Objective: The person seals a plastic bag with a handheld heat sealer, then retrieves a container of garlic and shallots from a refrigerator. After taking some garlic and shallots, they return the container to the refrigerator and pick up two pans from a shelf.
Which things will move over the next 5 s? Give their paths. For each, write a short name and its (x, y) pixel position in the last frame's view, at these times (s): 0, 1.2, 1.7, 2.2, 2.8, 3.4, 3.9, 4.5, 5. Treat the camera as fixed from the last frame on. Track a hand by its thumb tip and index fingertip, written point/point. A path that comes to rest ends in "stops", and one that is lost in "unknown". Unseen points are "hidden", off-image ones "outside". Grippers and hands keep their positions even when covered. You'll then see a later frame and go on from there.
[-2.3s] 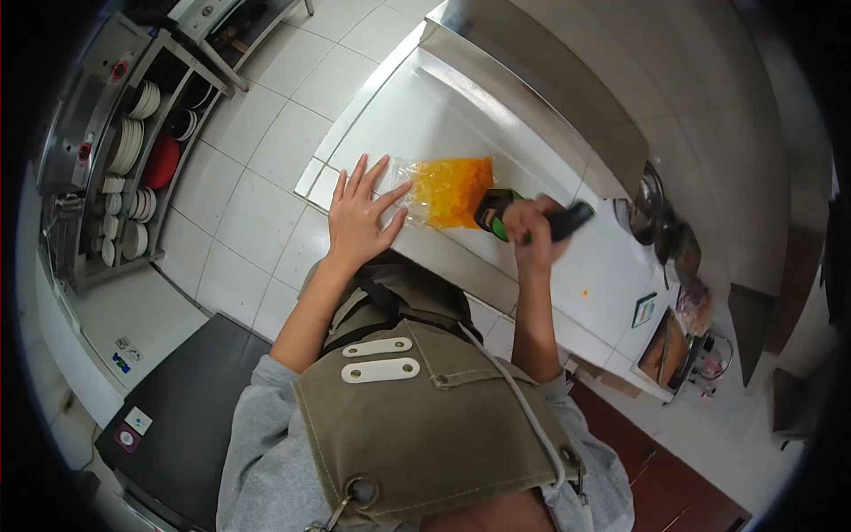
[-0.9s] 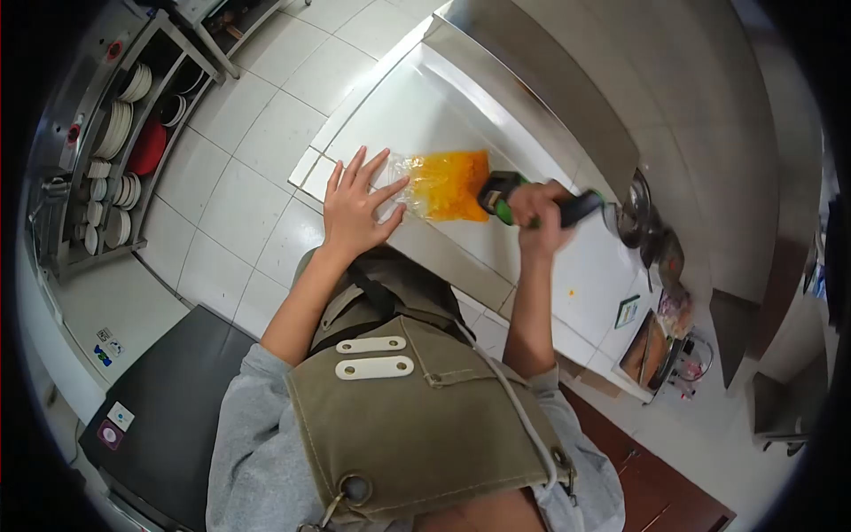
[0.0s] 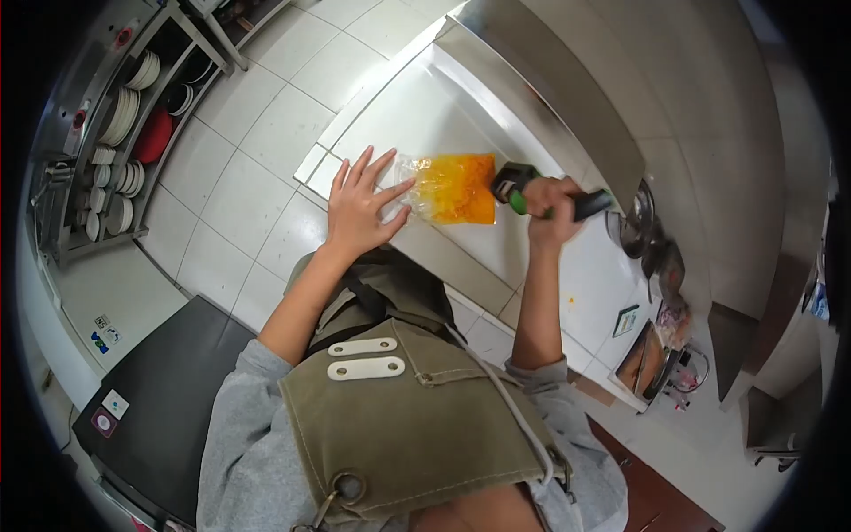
black and green handheld tool: (543, 194) (501, 182) (516, 149) (479, 164) (506, 176) (519, 201) (489, 227) (522, 234) (521, 218)
right hand: (550, 188)/(555, 203) (493, 166)/(500, 180) (524, 126)/(530, 148) (487, 140)/(490, 166) (514, 161)/(515, 184) (530, 186)/(532, 209) (485, 222)/(487, 236) (518, 229)/(520, 244) (508, 200)/(510, 217)

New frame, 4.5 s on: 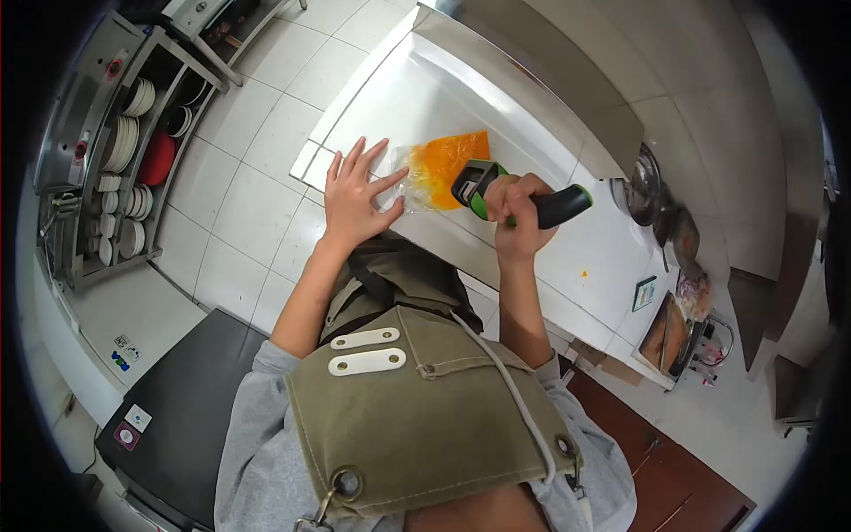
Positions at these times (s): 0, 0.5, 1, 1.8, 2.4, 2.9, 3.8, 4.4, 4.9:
black and green handheld tool: (512, 197) (513, 185) (523, 147) (536, 110) (485, 119) (541, 123) (553, 179) (526, 127) (508, 130)
right hand: (507, 192)/(512, 207) (498, 169)/(502, 186) (522, 127)/(528, 152) (531, 90)/(541, 117) (478, 98)/(486, 119) (545, 109)/(550, 133) (556, 178)/(559, 189) (515, 112)/(526, 129) (503, 112)/(514, 132)

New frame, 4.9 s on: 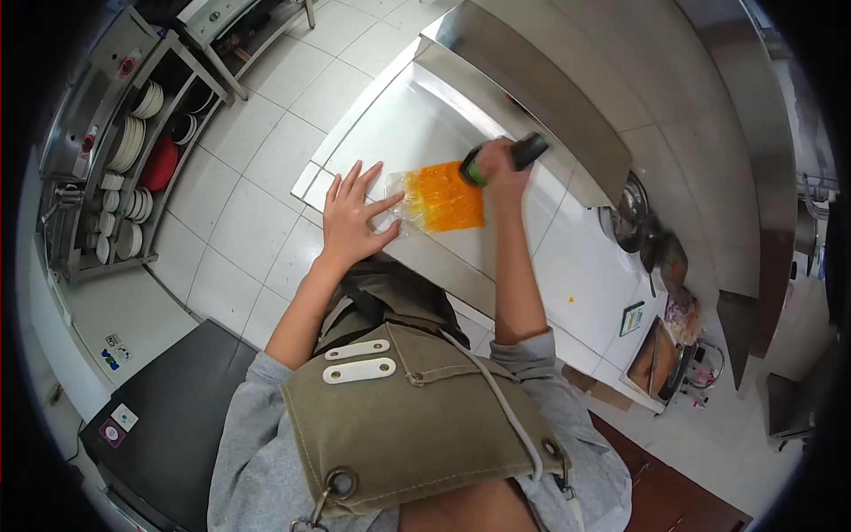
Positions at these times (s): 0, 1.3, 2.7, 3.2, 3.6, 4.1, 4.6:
black and green handheld tool: (497, 161) (462, 149) (601, 236) (502, 235) (498, 240) (477, 238) (477, 230)
clear plastic bag with orange contents: (440, 197) (428, 204) (444, 209) (438, 213) (434, 211) (425, 209) (423, 209)
right hand: (494, 143)/(503, 163) (439, 137)/(447, 155) (638, 246)/(602, 234) (496, 224)/(492, 247) (513, 237)/(511, 254) (486, 243)/(485, 261) (506, 236)/(503, 253)

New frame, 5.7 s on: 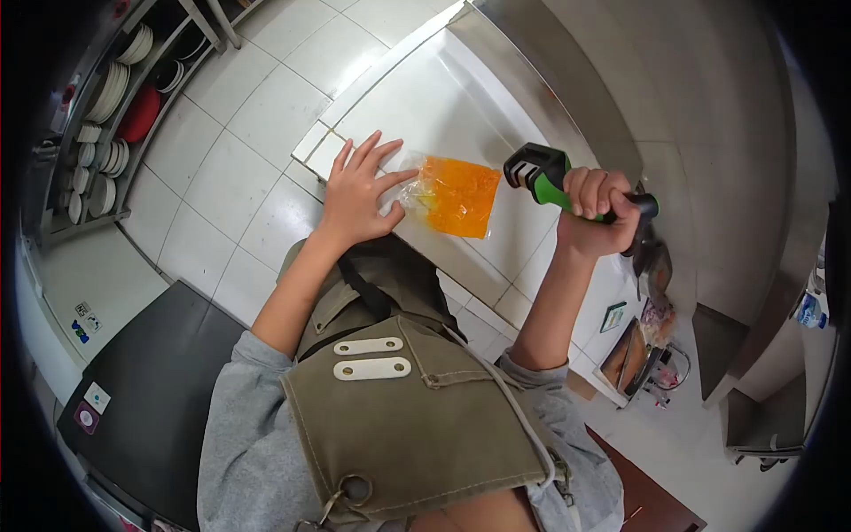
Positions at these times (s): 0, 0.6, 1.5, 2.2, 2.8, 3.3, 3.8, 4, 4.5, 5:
black and green handheld tool: (572, 188) (512, 169) (548, 219) (520, 185) (537, 236) (518, 249) (512, 212) (558, 253) (550, 205) (541, 184)
right hand: (614, 196)/(604, 210) (529, 153)/(526, 173) (570, 225)/(562, 241) (528, 173)/(528, 189) (529, 238)/(526, 251) (524, 245)/(522, 261) (524, 203)/(511, 221) (587, 255)/(568, 262) (563, 191)/(557, 206) (551, 170)/(547, 186)

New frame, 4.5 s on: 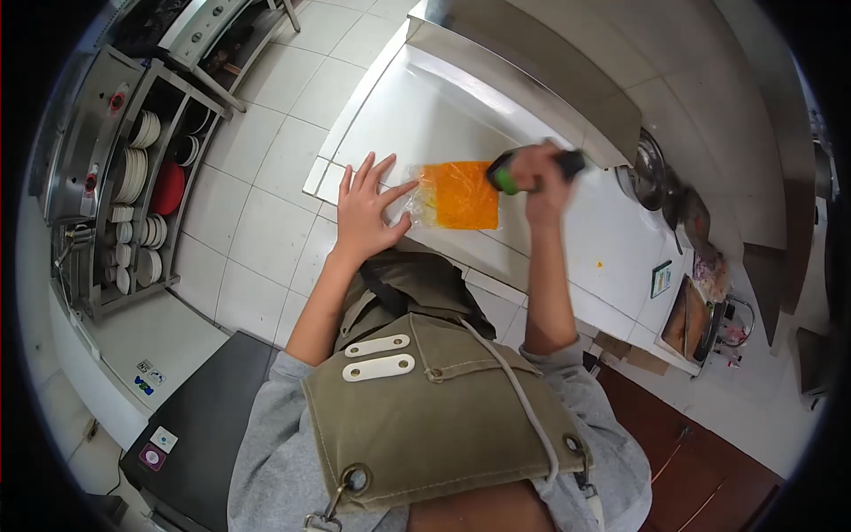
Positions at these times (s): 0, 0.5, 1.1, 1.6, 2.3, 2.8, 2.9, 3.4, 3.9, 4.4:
black and green handheld tool: (529, 169) (518, 154) (497, 143) (535, 147) (518, 189) (536, 196) (513, 185) (497, 216) (504, 212) (536, 185)
right hand: (537, 152)/(537, 168) (524, 137)/(526, 153) (490, 130)/(497, 146) (551, 133)/(555, 151) (523, 181)/(532, 197) (547, 196)/(556, 215) (510, 175)/(523, 195) (482, 216)/(492, 224) (498, 208)/(508, 224) (542, 159)/(542, 175)

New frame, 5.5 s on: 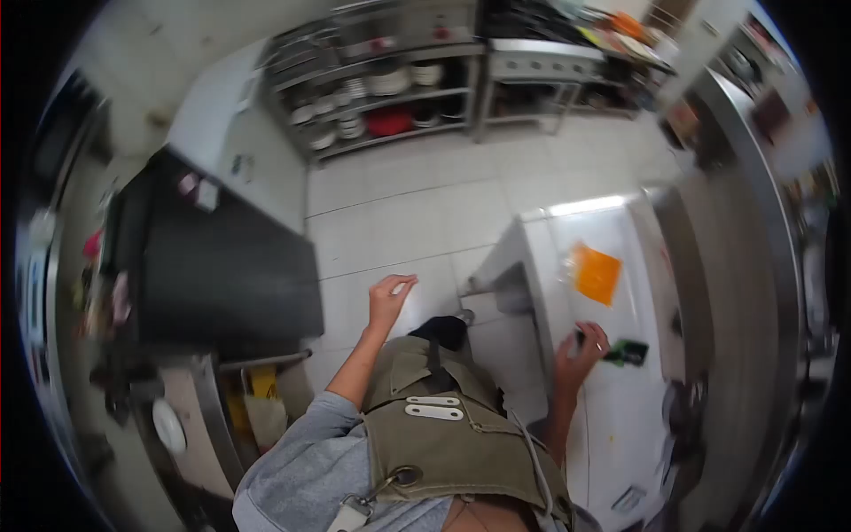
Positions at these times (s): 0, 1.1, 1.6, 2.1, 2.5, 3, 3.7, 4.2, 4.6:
black refrigerator door with egg rack: (122, 253) hidden (145, 265) (212, 238) (243, 188) (300, 140) (215, 171) stops

